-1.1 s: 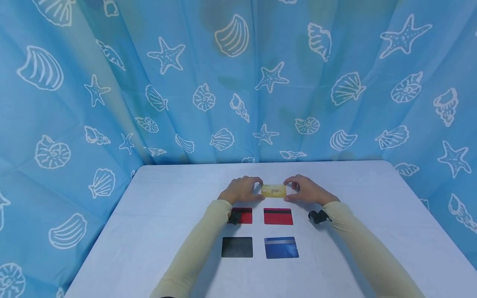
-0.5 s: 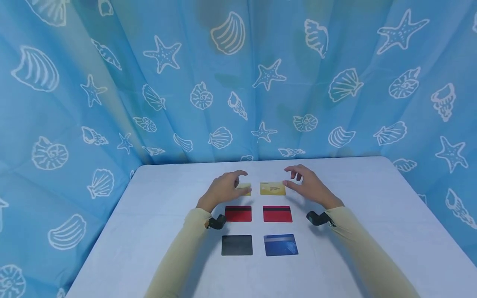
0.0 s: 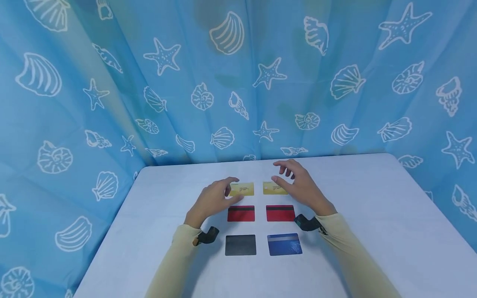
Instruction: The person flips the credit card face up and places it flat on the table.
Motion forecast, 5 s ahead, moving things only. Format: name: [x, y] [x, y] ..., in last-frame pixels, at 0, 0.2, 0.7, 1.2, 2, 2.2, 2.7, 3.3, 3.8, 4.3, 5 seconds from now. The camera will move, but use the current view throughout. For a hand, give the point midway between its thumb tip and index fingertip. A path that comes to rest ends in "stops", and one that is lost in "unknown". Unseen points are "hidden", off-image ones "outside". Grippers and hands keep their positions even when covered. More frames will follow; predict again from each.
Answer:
left hand: [245, 188] [244, 192] [244, 197] [241, 205] [235, 211] [235, 211] [235, 211] [235, 210] [235, 210] [234, 211] [241, 205]
right hand: [275, 171] [268, 172] [256, 184] [254, 196] [255, 211] stops

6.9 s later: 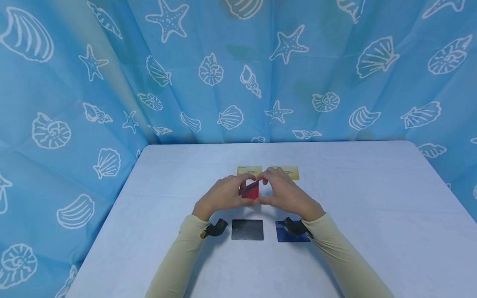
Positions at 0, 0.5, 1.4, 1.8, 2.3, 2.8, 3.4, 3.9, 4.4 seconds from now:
left hand: [259, 190] [259, 190] [257, 188] [256, 187] [258, 186] [259, 186] [257, 185] [252, 183] [245, 184]

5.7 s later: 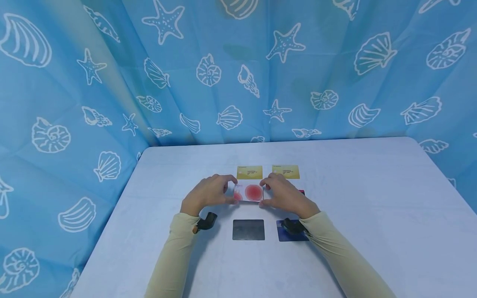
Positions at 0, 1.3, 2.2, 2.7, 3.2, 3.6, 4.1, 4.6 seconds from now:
right hand: [263, 195] [262, 195] [262, 195] [262, 195] [262, 195] [262, 195] [262, 195] [270, 180]

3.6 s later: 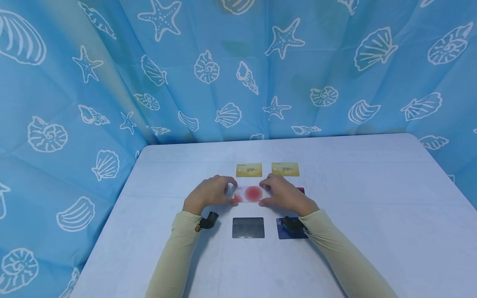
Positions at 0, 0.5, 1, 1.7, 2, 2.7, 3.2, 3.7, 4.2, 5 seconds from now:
left hand: [241, 194] [241, 194] [243, 181] [252, 171] [262, 173] [279, 182] [283, 191] stops
right hand: [261, 193] [262, 193] [270, 178] [291, 168] [298, 169] [298, 177] [296, 188] [298, 194] [301, 195] [302, 195]

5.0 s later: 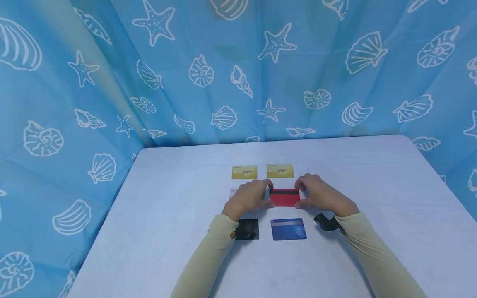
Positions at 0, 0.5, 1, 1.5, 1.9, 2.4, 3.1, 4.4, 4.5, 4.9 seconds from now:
red and white credit card: [285, 197] [284, 195] [283, 194] [283, 192] [284, 190] [284, 190] stops
left hand: [276, 195] [274, 194] [273, 193] [274, 192] [277, 192] [279, 190] [282, 189] [287, 188] stops
right hand: [296, 196] [296, 195] [295, 193] [295, 191] [295, 190] [295, 189] [294, 188] [289, 189] stops

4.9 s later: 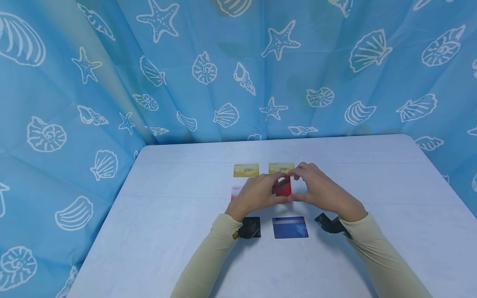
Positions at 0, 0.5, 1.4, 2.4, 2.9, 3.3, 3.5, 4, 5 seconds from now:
left hand: [290, 186] [289, 187] [289, 184] [291, 184] [290, 183] [288, 182] [287, 180] [283, 178] [278, 180]

